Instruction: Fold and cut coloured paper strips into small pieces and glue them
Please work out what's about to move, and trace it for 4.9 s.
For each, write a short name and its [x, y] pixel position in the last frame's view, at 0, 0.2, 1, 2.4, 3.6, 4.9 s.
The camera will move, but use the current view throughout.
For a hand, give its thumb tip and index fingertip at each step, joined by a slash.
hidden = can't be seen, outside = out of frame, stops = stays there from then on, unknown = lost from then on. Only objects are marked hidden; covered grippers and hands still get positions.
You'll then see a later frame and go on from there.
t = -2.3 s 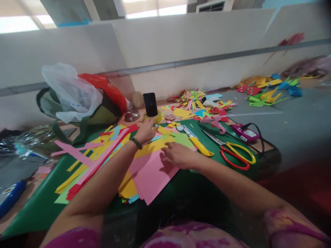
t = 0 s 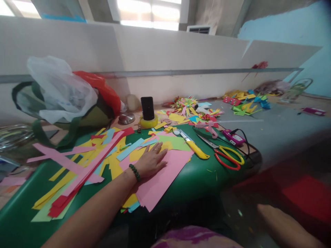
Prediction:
pink paper strip: hidden hidden hidden [103, 129] [147, 142] [140, 139]
left hand: [166, 162]/[167, 151] [174, 177]/[172, 156] [148, 198]/[152, 178] [107, 137]/[109, 139] [154, 138]/[154, 137] [145, 133]/[145, 134]

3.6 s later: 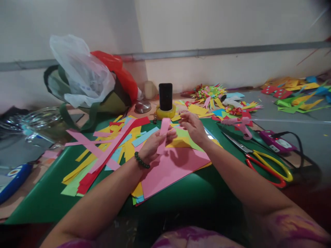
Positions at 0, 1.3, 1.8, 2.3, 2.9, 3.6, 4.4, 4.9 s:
light green paper piece: [187, 138] [187, 138] [187, 138] [187, 138] [192, 139] [196, 131] [179, 169] [168, 163]
pink paper strip: [163, 134] [156, 130] [128, 117] [128, 126] [136, 141] hidden hidden hidden
left hand: [172, 132]/[172, 130] [162, 125]/[162, 126] [134, 115]/[131, 119] [134, 135]/[124, 127] [136, 123]/[136, 126] [136, 134]/[138, 133] [170, 169]/[164, 174] [166, 161]/[166, 151]
right hand: [181, 122]/[177, 118] [161, 151]/[165, 154] [163, 169]/[162, 168] [192, 141]/[190, 136] [194, 144]/[199, 137] [198, 136]/[202, 134] [188, 176]/[176, 160] [182, 183]/[178, 163]

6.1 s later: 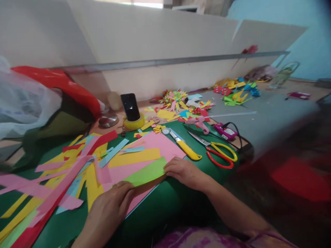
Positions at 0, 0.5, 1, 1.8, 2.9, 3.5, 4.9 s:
light green paper piece: [145, 174] [147, 172] [147, 172] [149, 177] [152, 181] [153, 172] [151, 192]
left hand: [134, 187]/[136, 190] [133, 186]/[134, 192] [131, 178]/[130, 182] [145, 186]/[141, 165] [146, 184]/[140, 197] [136, 183]/[132, 187] [153, 185]/[148, 200]
right hand: [167, 172]/[165, 175] [167, 170]/[167, 172] [164, 162]/[166, 163] [163, 166]/[161, 164] [166, 159]/[169, 160] [176, 152]/[178, 153] [161, 168]/[164, 171]

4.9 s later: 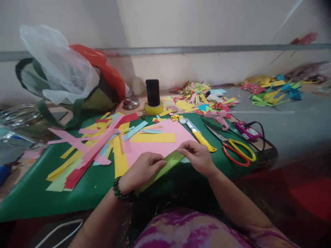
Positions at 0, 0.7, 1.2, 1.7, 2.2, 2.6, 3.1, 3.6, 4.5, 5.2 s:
light green paper piece: [164, 166] [166, 158] [165, 154] [161, 153] [163, 152] [161, 153] [155, 154] [162, 149] [157, 166] [165, 150]
left hand: [167, 161]/[161, 172] [159, 158]/[158, 166] [156, 154]/[154, 163] [154, 151]/[152, 154] [155, 164]/[160, 159] [158, 187]/[156, 161] [138, 175]/[140, 171] [152, 153]/[150, 159] [164, 164]/[156, 174] [155, 152]/[161, 148]
right hand: [177, 149]/[178, 152] [180, 143]/[182, 146] [179, 141]/[180, 144] [173, 146]/[175, 145] [174, 144]/[175, 142] [176, 158]/[175, 159] [179, 156]/[179, 154] [172, 144]/[171, 145] [177, 150]/[175, 142] [175, 150]/[176, 148]

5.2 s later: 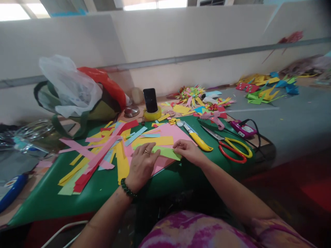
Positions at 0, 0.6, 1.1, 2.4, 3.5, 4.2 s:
light green paper piece: [163, 152] [149, 141] [160, 133] [148, 127] stops
red and yellow scissors: [224, 142] [224, 142] [224, 142] [189, 176] [188, 175] hidden
left hand: [154, 154]/[160, 150] [155, 149]/[158, 151] [162, 134]/[162, 131] [149, 130]/[152, 126] [148, 130]/[151, 125] [160, 140]/[166, 139]
right hand: [172, 151]/[174, 149] [168, 163]/[167, 159] [227, 148]/[225, 139] [211, 185]/[176, 173] [212, 185]/[177, 173] unknown

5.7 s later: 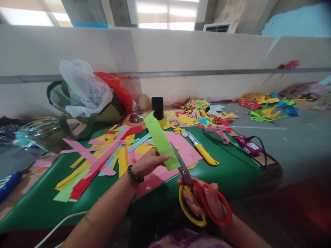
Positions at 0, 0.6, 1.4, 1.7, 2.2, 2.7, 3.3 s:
light green paper piece: [162, 141] [164, 146] [166, 149] [166, 150] [168, 153] [169, 155] [174, 169]
left hand: [171, 155]/[174, 156] [171, 154]/[173, 160] [166, 148]/[171, 153] [169, 151]/[170, 158] [170, 156]/[172, 163] [174, 161]/[175, 168] [177, 169]/[177, 175]
right hand: [215, 183]/[179, 186] [216, 183]/[180, 185] [216, 187]/[180, 188] [216, 185]/[180, 187] [215, 184]/[179, 187] [214, 184]/[186, 193] [215, 181]/[187, 196]

